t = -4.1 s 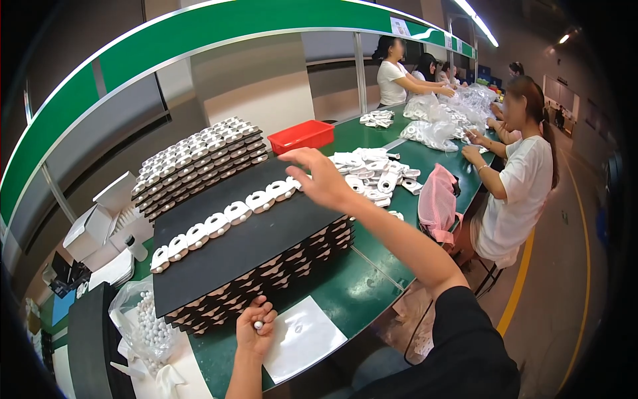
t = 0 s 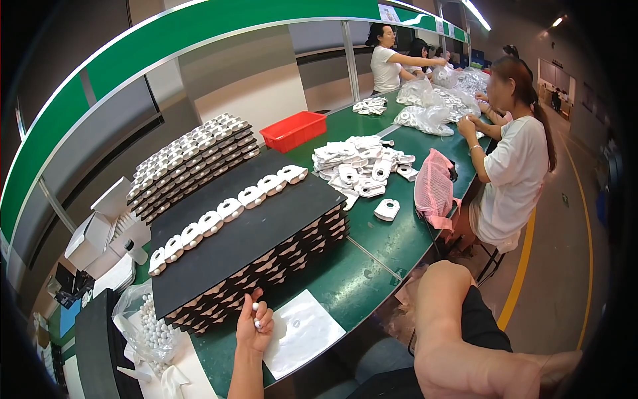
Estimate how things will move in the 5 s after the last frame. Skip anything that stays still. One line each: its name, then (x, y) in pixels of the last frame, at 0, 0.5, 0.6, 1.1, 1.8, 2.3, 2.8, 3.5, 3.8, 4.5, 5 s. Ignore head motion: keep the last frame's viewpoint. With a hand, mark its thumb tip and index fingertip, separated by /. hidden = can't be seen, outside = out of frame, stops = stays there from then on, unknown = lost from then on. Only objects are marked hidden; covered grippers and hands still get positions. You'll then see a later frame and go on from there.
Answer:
white plastic plate with round hole: (387, 209) (387, 209) (387, 209) (387, 209) (387, 209) (387, 209) (380, 217) (382, 254) (345, 269) (296, 315) (296, 316)
left hand: (246, 295)/(260, 293) (244, 295)/(259, 298) (245, 295)/(259, 298) (245, 294)/(258, 300) (245, 295)/(258, 304) (249, 291)/(263, 297) (250, 295)/(257, 296) (258, 298)/(265, 290) (269, 302)/(269, 291) stops

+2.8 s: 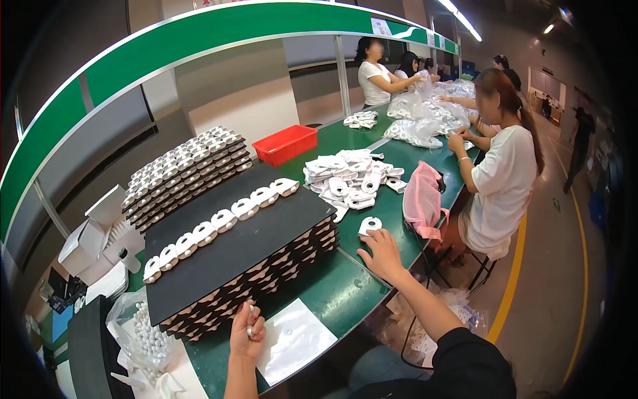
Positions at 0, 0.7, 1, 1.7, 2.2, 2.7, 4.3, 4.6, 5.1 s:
white plastic plate with round hole: (370, 227) (372, 264) (336, 277) (288, 322) (288, 323) (301, 300) (289, 297) stops
small white bead: hidden (256, 304) (261, 305) (257, 302) (258, 303) (265, 306) (274, 313) stops
left hand: (244, 304)/(251, 305) (251, 306)/(258, 299) (262, 310)/(261, 300) (258, 305)/(261, 298) (260, 306)/(262, 296) (265, 309)/(270, 302) (281, 321)/(275, 310) stops
right hand: (362, 252)/(366, 239) (376, 267)/(380, 251) (352, 275)/(350, 272) (302, 316)/(299, 312) (305, 315)/(299, 311) (307, 304)/(300, 300) (298, 298)/(291, 293) stops

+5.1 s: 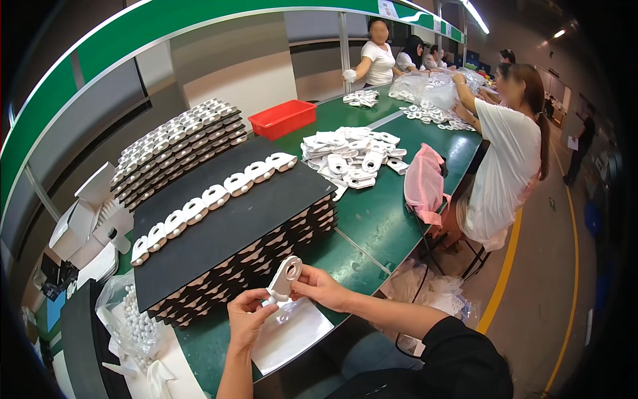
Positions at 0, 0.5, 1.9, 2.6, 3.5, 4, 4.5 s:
white plastic plate with round hole: (285, 278) (283, 291) (199, 249) (198, 253) (146, 284) stops
small white bead: (269, 301) hidden (205, 261) (204, 267) (148, 298) stops
left hand: (278, 307)/(271, 296) (284, 320)/(275, 310) (241, 289)/(247, 288) (247, 287)/(252, 283) (256, 293)/(253, 295) (256, 294)/(254, 288) (241, 287)/(252, 293)
right hand: (293, 284)/(284, 276) (291, 297)/(282, 287) (213, 253)/(209, 242) (219, 258)/(215, 252) (178, 293)/(162, 282) (362, 184)/(365, 168) (364, 196)/(367, 188)

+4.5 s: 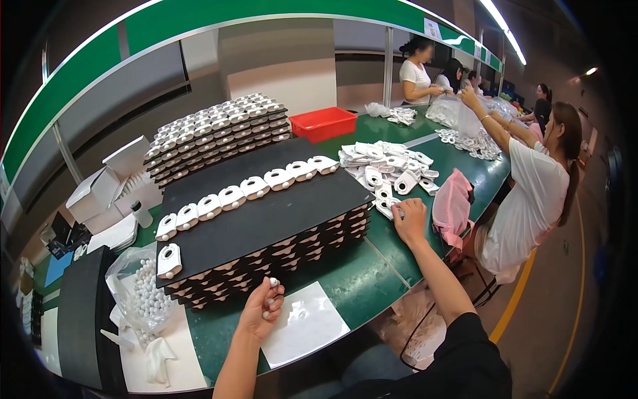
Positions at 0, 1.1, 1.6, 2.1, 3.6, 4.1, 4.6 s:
white plastic plate with round hole: (389, 207) (383, 219) (395, 217) stops
left hand: (266, 279)/(275, 287) (271, 284)/(275, 282) (265, 280)/(276, 285) (265, 280)/(276, 285) (270, 284)/(271, 278) stops
right hand: (395, 210)/(398, 203) (390, 218)/(393, 219) (400, 222)/(405, 216) (397, 225)/(401, 220) (399, 223)/(403, 221) stops

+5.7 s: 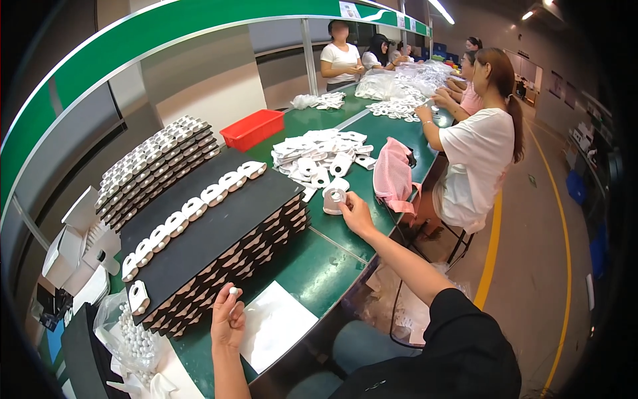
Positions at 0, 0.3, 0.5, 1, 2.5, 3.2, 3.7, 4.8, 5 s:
white plastic plate with round hole: (334, 200) (333, 200) (332, 202) (272, 284) (274, 282) (269, 298) (261, 275) (157, 277) (153, 281)
small white bead: (233, 290) (234, 291) (231, 290) (232, 291) (237, 292) (240, 292) (247, 294) (163, 287) (157, 293)
left hand: (233, 296)/(230, 285) (233, 296)/(231, 288) (230, 293)/(233, 290) (235, 295)/(234, 288) (238, 295)/(241, 291) (242, 296)/(244, 290) (254, 300)/(249, 290) (241, 305)/(236, 290) (240, 301)/(234, 290)
right hand: (340, 203)/(345, 202) (340, 203)/(344, 202) (342, 203)/(344, 201) (287, 280)/(281, 275) (281, 285)/(274, 282) (282, 294)/(281, 291) (268, 278)/(262, 272) (162, 267)/(162, 260) (173, 258)/(165, 246)

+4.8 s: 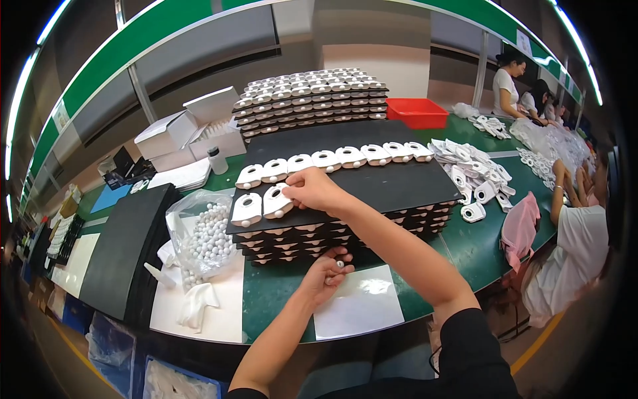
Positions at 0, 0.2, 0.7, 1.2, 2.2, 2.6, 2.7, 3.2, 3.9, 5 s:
white plastic plate with round hole: (473, 212) (473, 212) (473, 212) (469, 252) (370, 283) (369, 285) (364, 289) (401, 267) (394, 278) (363, 258)
small white bead: (340, 263) (340, 263) (339, 260) (343, 259) (348, 255) (349, 255) (349, 255) (356, 263) (360, 266) (341, 274)
left hand: (342, 269)/(344, 252) (343, 265)/(343, 252) (333, 248)/(345, 260) (346, 262)/(346, 254) (347, 256)/(349, 253) (347, 258)/(349, 251) (347, 258)/(349, 251) (353, 265)/(356, 260) (359, 271)/(362, 261) (366, 282)/(354, 249)
right hand: (287, 195)/(288, 187) (311, 192)/(307, 178) (480, 208)/(474, 193) (470, 260)/(473, 245) (379, 286)/(377, 280) (379, 288)/(377, 281) (376, 290)/(375, 284) (393, 274)/(391, 268) (392, 279)/(396, 274) (373, 257)/(370, 245)

